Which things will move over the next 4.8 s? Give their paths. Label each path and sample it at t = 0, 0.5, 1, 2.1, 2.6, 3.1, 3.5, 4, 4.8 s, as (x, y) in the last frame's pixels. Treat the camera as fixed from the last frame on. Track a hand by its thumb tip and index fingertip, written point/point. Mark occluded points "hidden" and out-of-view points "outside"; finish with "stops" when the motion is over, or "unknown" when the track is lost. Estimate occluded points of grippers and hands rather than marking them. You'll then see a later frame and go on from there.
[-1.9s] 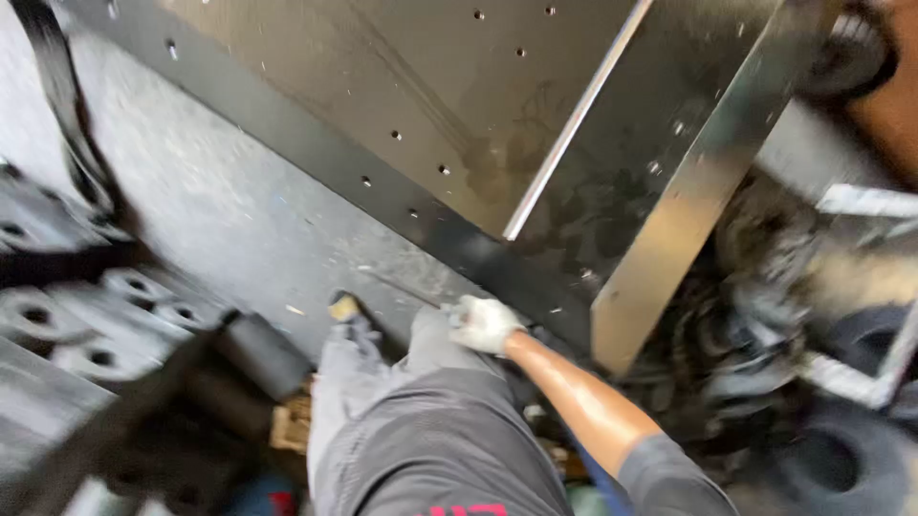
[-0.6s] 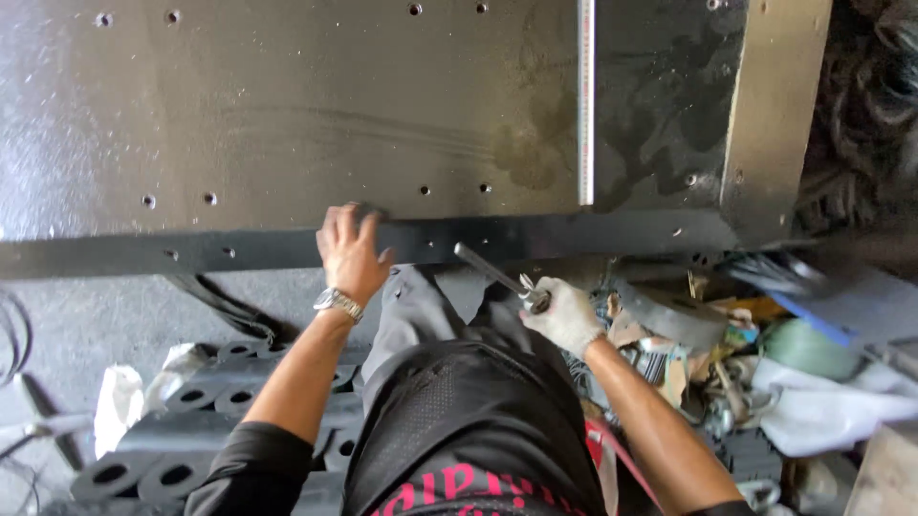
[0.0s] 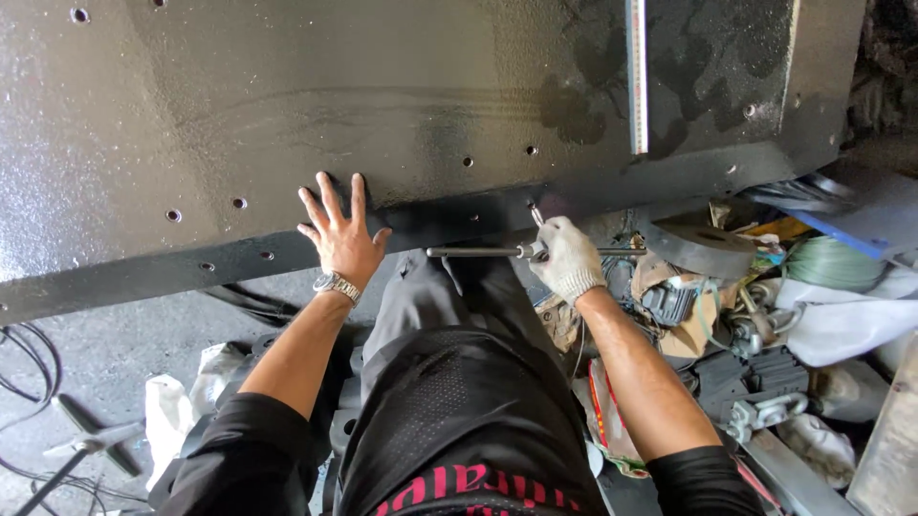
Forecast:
metal T-handle tap wrench: (536, 252) (526, 239) (557, 202) (541, 249) (539, 246) (539, 239) (555, 232) (556, 239) (551, 223)
left hand: (390, 235)/(356, 175) (354, 265)/(327, 211) (369, 225)/(350, 179) (387, 230)/(357, 168) (386, 230)/(358, 168) (385, 231)/(358, 169) (453, 252)/(437, 231) (494, 251)/(484, 242) (495, 266)/(493, 244)
right hand: (532, 265)/(543, 247) (535, 259)/(522, 254) (562, 229)/(562, 224) (540, 259)/(548, 236) (540, 260)/(549, 231) (536, 254)/(543, 236) (541, 214)/(544, 217) (544, 256)/(569, 248) (525, 235)/(539, 215)

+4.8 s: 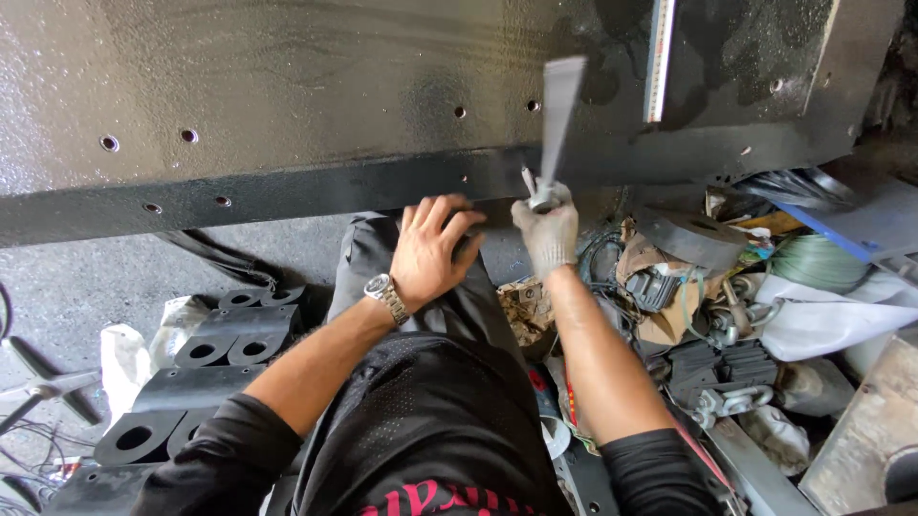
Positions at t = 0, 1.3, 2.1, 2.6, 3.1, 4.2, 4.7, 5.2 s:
left hand: (478, 239)/(478, 213) (311, 126)/(275, 86) (309, 133)/(265, 86) (305, 134)/(263, 88) (309, 139)/(266, 89) stops
right hand: (515, 207)/(533, 186) (431, 183)/(406, 183) (459, 234)/(440, 223) (637, 105)/(600, 128) (520, 138)/(509, 119) (458, 175)/(461, 195) (531, 128)/(540, 87) (454, 258)/(459, 222)

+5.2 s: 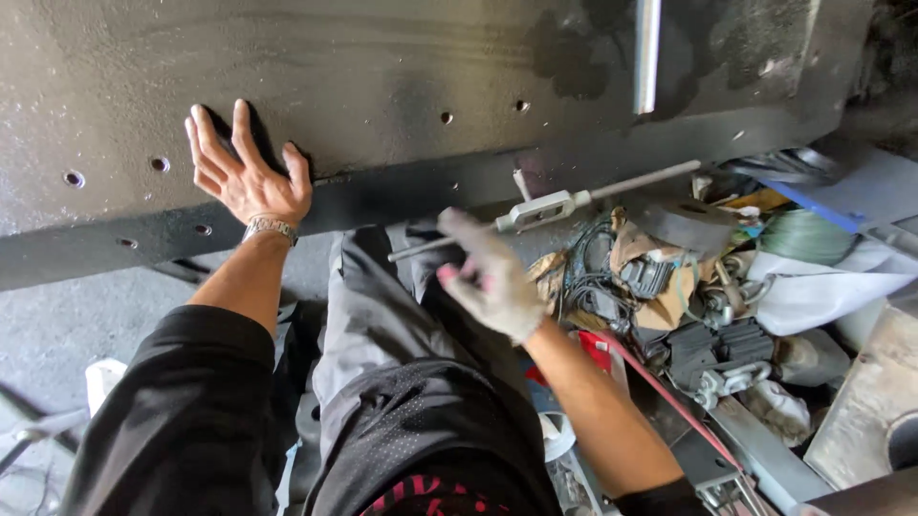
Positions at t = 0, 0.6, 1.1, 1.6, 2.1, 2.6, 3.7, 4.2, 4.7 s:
metal T-handle tap wrench: (542, 211) (530, 218) (525, 213) (541, 205) (528, 181) (521, 214) (467, 235) (458, 226) (458, 223)
left hand: (283, 152)/(232, 106) (282, 153)/(230, 106) (280, 151)/(231, 106) (277, 145)/(230, 100) (523, 142)/(517, 132) (477, 247)/(465, 234) (300, 220)/(233, 125) (301, 220)/(237, 127) (347, 233)/(333, 197)
right hand: (447, 267)/(448, 229) (546, 198)/(560, 147) (551, 189)/(531, 186) (521, 224)/(527, 217) (523, 219)/(511, 200) (522, 199)/(517, 178) (455, 244)/(468, 196) (454, 237)/(467, 190) (446, 206)/(450, 196)

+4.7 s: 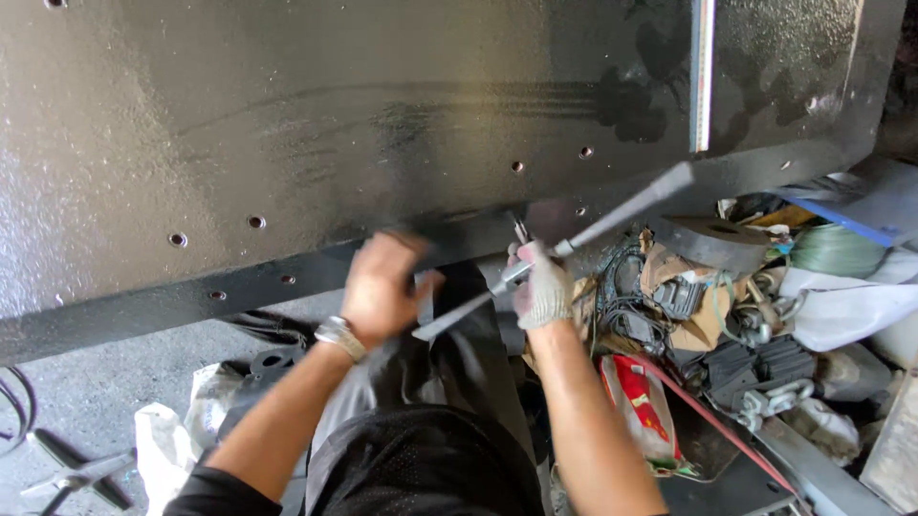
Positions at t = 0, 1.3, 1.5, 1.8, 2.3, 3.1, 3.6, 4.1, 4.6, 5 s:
metal T-handle tap wrench: (531, 267) (534, 267) (552, 260) (535, 254) (530, 279) (557, 213) (536, 261) (541, 241) (543, 259) (530, 269)
left hand: (435, 282)/(424, 248) (480, 285)/(472, 269) (490, 263)/(485, 245) (508, 252)/(532, 232) (461, 283)/(446, 274) (322, 184)/(296, 139) (320, 187)/(294, 141) (320, 190)/(296, 144) stops
right hand: (520, 251)/(521, 241) (553, 248)/(538, 255) (528, 287)/(557, 285) (513, 266)/(535, 231) (553, 264)/(555, 271) (546, 165)/(501, 152) (559, 290)/(545, 293) (546, 149)/(515, 140) (520, 295)/(491, 300) (622, 140)/(625, 104)

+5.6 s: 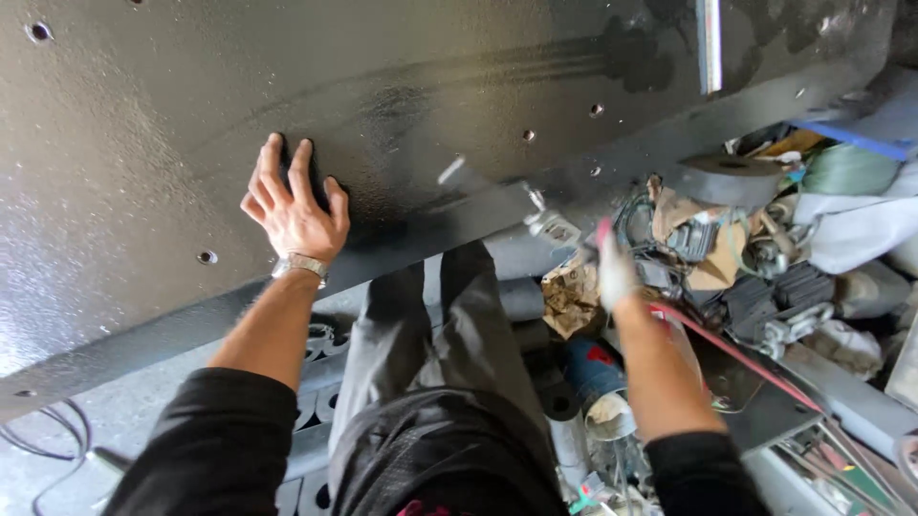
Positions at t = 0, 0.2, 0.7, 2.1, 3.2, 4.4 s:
metal T-handle tap wrench: (552, 229) (565, 225) (562, 230) (562, 236) (571, 239) (555, 155)
right hand: (603, 225)/(583, 255) (509, 262)/(506, 284) (501, 267)/(516, 276) (573, 217)/(564, 194) (551, 257)/(561, 251) (556, 165)/(546, 164)

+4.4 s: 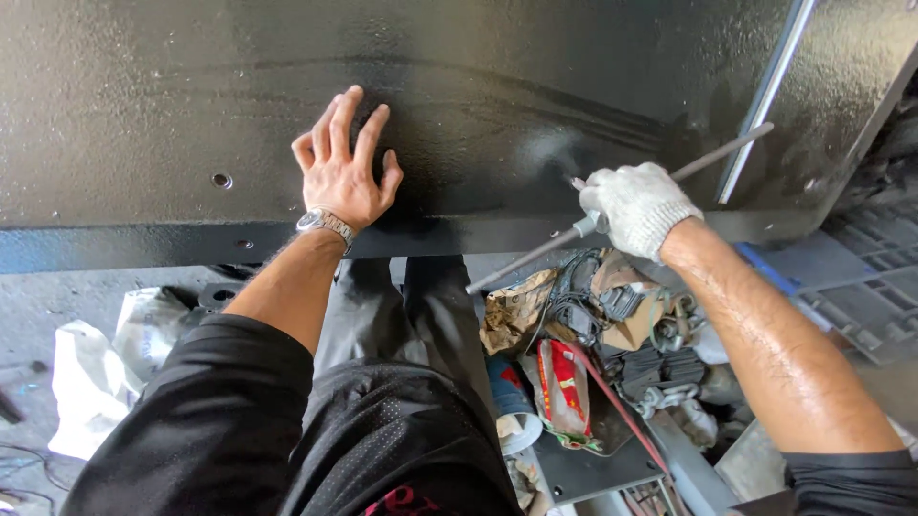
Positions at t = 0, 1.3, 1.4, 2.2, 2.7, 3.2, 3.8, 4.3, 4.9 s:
metal T-handle tap wrench: (610, 214) (592, 215) (598, 216) (616, 182) (603, 211) (602, 210) (605, 203) (611, 215) (615, 203)
right hand: (607, 222)/(598, 217) (597, 220)/(586, 179) (589, 206)/(587, 187) (583, 196)/(591, 193) (616, 218)/(601, 177) (601, 172)/(608, 177) (662, 230)/(665, 255) (688, 3)/outside (517, 240)/(510, 269)

